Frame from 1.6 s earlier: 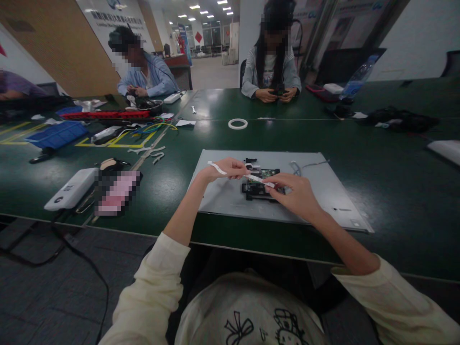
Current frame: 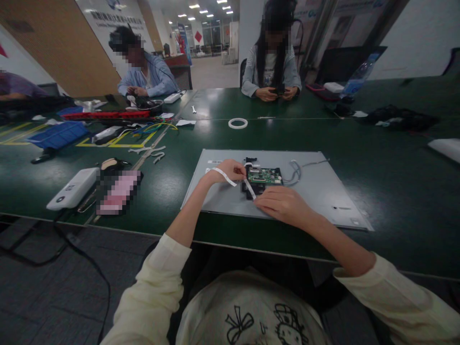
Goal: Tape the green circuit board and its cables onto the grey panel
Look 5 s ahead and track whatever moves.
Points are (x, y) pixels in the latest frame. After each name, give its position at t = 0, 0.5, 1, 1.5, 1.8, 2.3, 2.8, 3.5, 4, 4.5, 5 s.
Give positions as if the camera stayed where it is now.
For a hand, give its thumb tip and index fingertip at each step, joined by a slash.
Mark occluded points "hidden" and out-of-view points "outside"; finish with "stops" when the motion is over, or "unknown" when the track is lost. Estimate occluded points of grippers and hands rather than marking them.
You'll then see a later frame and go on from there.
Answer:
white tape strip: (250, 189) (266, 184) (293, 199) (287, 192) (283, 195) (282, 196) (283, 196) (282, 196) (276, 203) (281, 198) (280, 192)
white tape strip: (223, 174) (228, 177) (260, 226) (262, 231) (264, 233) (267, 230) (268, 229) (264, 228) (254, 229) (243, 224) (258, 191)
left hand: (244, 178)/(245, 179) (257, 174)/(253, 175) (277, 199)/(276, 203) (272, 199)/(272, 202) (278, 202)/(271, 205) (275, 204)/(270, 206) (275, 203)/(271, 207) (267, 206)/(265, 210) (264, 210)/(261, 215) (261, 208)/(259, 217) (246, 166)/(250, 182)
right hand: (260, 206)/(254, 207) (283, 200)/(273, 197) (295, 190)/(295, 187) (293, 186)/(293, 192) (289, 188)/(290, 195) (288, 191)/(295, 192) (290, 190)/(296, 191) (291, 190)/(298, 191) (293, 213)/(280, 203) (282, 242)/(267, 241) (284, 203)/(273, 200)

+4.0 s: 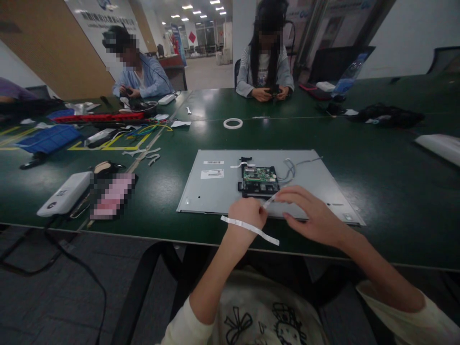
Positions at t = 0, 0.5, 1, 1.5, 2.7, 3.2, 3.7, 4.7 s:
green circuit board with black bracket and cables: (259, 179) (259, 179) (259, 179) (259, 179) (259, 179) (259, 179) (259, 179) (275, 168)
grey panel: (265, 186) (265, 186) (265, 186) (265, 186) (265, 186) (265, 186) (265, 186) (293, 178)
white tape strip: (270, 201) (274, 197) (271, 191) stops
white tape strip: (250, 228) (239, 224) (252, 190) (249, 182) (245, 187) (247, 189) (249, 194) (263, 173)
left hand: (260, 209)/(257, 213) (256, 207)/(254, 216) (240, 166)/(244, 182) (240, 178)/(239, 179) (239, 176)/(237, 180) (239, 178)/(237, 178) (235, 174)/(234, 174) (221, 158)/(221, 160)
right hand: (287, 211)/(274, 201) (275, 240)/(261, 240) (277, 201)/(266, 199) (267, 191)/(258, 189) (255, 204)/(250, 202) (261, 231)/(249, 208) (269, 228)/(257, 216) (266, 191)/(272, 170)

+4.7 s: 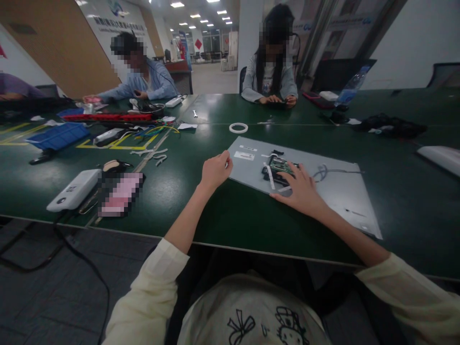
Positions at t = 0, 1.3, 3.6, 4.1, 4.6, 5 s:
green circuit board with black bracket and cables: (282, 172) (361, 163) hidden hidden (354, 142) (272, 172)
grey panel: (302, 182) (374, 174) (370, 171) stops
left hand: (230, 160)/(229, 163) (237, 168)/(235, 171) (238, 171)/(236, 174) (238, 171)/(236, 174) (238, 170)/(235, 173) (234, 161)/(232, 164)
right hand: (273, 194)/(278, 174) (327, 160)/(349, 159) unknown

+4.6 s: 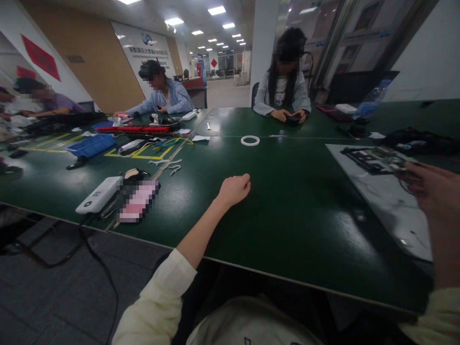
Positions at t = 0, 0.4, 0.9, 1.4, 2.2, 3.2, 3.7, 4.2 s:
green circuit board with black bracket and cables: (377, 160) (286, 188) (272, 194) (267, 192) stops
white tape strip: hidden (382, 186) (382, 186) (377, 179) (372, 172) (246, 196) stops
left hand: (249, 184)/(247, 187) (246, 175)/(243, 178) (271, 207)/(273, 184) (265, 204)/(271, 190) (262, 196)/(266, 187) (259, 192)/(260, 187) stops
right hand: (391, 167)/(398, 161) (299, 181)/(294, 175) (282, 188)/(278, 181) (377, 181)/(384, 181) (386, 170)/(381, 169) (273, 179)/(277, 185) unknown

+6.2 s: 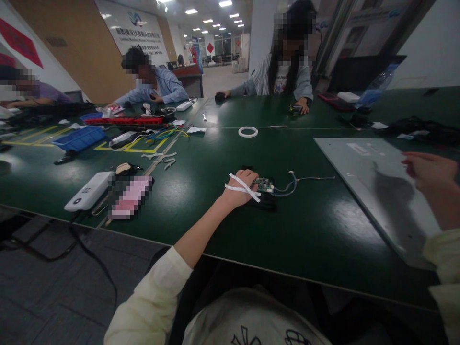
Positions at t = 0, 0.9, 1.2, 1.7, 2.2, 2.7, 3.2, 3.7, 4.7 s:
green circuit board with black bracket and cables: (264, 188) (264, 188) (264, 188) (264, 188) (265, 194) (265, 193) (260, 184) (245, 161) (285, 169)
grey panel: (385, 192) (385, 192) (385, 192) (385, 192) (414, 206) (422, 205) (423, 203) (391, 193) (301, 191)
white tape strip: (241, 190) (234, 188) (235, 189) (241, 191) (239, 193) (234, 190) (221, 184) (198, 170) (238, 178)
white tape strip: (244, 187) (235, 180) (235, 181) (244, 190) (244, 194) (239, 191) (229, 185) (208, 168) (250, 174)
white tape strip: (407, 163) (234, 184) (235, 184) (240, 187) (237, 189) (232, 186) (220, 180) (198, 166) (237, 174)
left hand: (256, 185)/(258, 179) (257, 188)/(259, 185) (257, 189)/(258, 182) (262, 195)/(261, 178) (261, 212)/(262, 178) (254, 211)/(260, 176) (245, 202)/(250, 167) (232, 182)/(235, 150) (266, 195)/(270, 165)
right hand: (406, 159)/(405, 150) (242, 192)/(231, 185) (242, 196)/(234, 183) (326, 167)/(337, 159) (326, 167)/(334, 159) (326, 167)/(331, 160) (331, 166)/(331, 160) (312, 172)/(307, 166) (272, 238)/(252, 219)

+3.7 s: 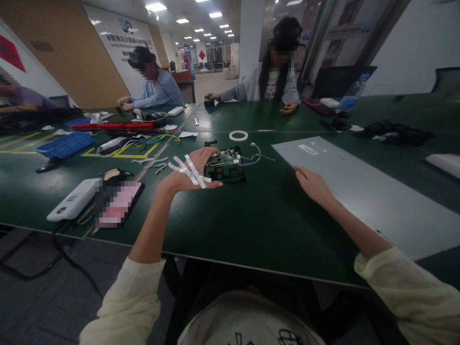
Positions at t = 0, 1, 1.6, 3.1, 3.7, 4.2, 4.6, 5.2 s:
green circuit board with black bracket and cables: (225, 163) (261, 170) (266, 186) (256, 189) stops
grey panel: (352, 188) (283, 192) (273, 196) (268, 197) stops
white tape strip: (187, 173) (227, 180) (238, 191) (208, 177) (219, 180) (227, 187) (226, 191) (229, 187)
white tape strip: (195, 172) (234, 179) (243, 189) (211, 174) (221, 176) (228, 185) (230, 189) (228, 185)
white tape strip: (186, 170) (226, 176) (236, 186) (208, 175) (219, 175) (229, 181) (229, 180) (235, 173)
left hand: (221, 184)/(223, 153) (254, 196)/(257, 167) (259, 207)/(261, 179) (220, 176)/(209, 163) (233, 173)/(227, 158) (241, 175)/(243, 163) (246, 179)/(247, 168) (241, 177)/(241, 167)
right hand: (297, 172)/(293, 167) (259, 236)/(241, 219) (258, 249)/(239, 230) (304, 173)/(307, 162) (296, 173)/(296, 162) (252, 177)/(248, 177) (238, 187)/(241, 189) (244, 183)/(243, 185)

